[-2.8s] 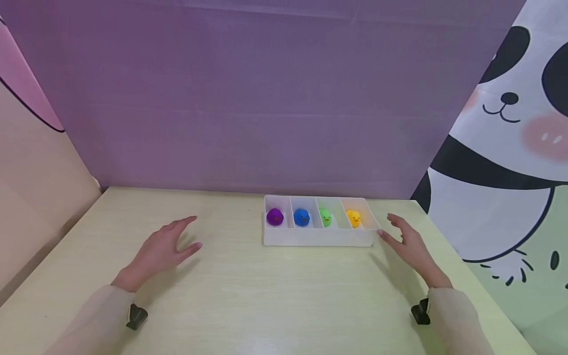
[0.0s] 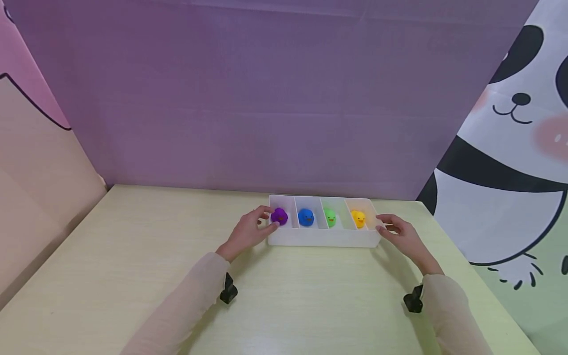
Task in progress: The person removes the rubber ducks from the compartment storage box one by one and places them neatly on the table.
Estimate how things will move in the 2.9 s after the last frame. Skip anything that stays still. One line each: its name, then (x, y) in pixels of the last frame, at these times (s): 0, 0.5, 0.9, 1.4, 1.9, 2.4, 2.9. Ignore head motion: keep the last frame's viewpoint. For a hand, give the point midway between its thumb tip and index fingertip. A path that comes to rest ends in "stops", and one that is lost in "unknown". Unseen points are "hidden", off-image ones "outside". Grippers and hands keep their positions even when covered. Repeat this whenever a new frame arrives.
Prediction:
white four-compartment storage box: (324, 224) (319, 224) (313, 225) (303, 224) (292, 224) (282, 223) (275, 224)
yellow rubber duck: (358, 218) (355, 219) (349, 219) (341, 220) (331, 220) (322, 219) (316, 219)
green rubber duck: (330, 217) (325, 217) (320, 218) (311, 218) (301, 218) (292, 217) (285, 218)
left hand: (287, 217) (281, 217) (275, 217) (266, 217) (255, 216) (245, 216) (237, 217)
right hand: (383, 220) (379, 221) (372, 221) (364, 222) (354, 222) (345, 221) (338, 222)

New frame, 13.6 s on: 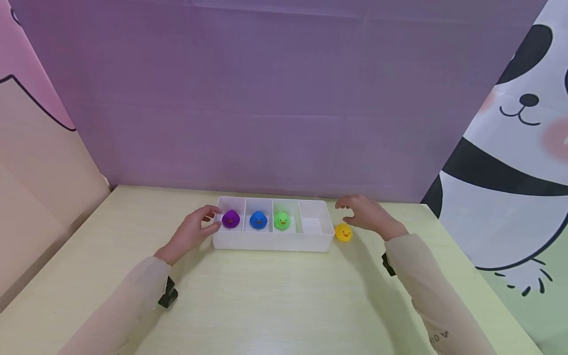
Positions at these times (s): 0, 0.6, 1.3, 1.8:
right hand: (349, 213) (331, 211) (308, 211) (298, 215)

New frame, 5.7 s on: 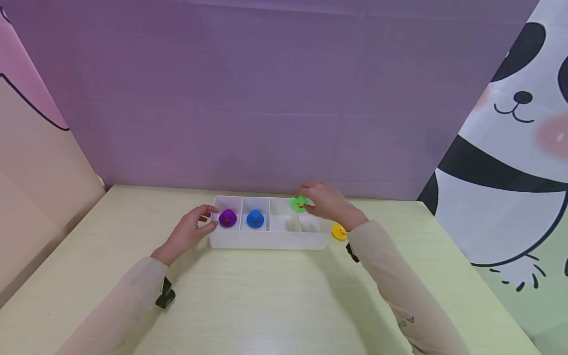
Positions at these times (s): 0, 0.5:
green rubber duck: (299, 204) (316, 205)
right hand: (310, 203) (325, 205)

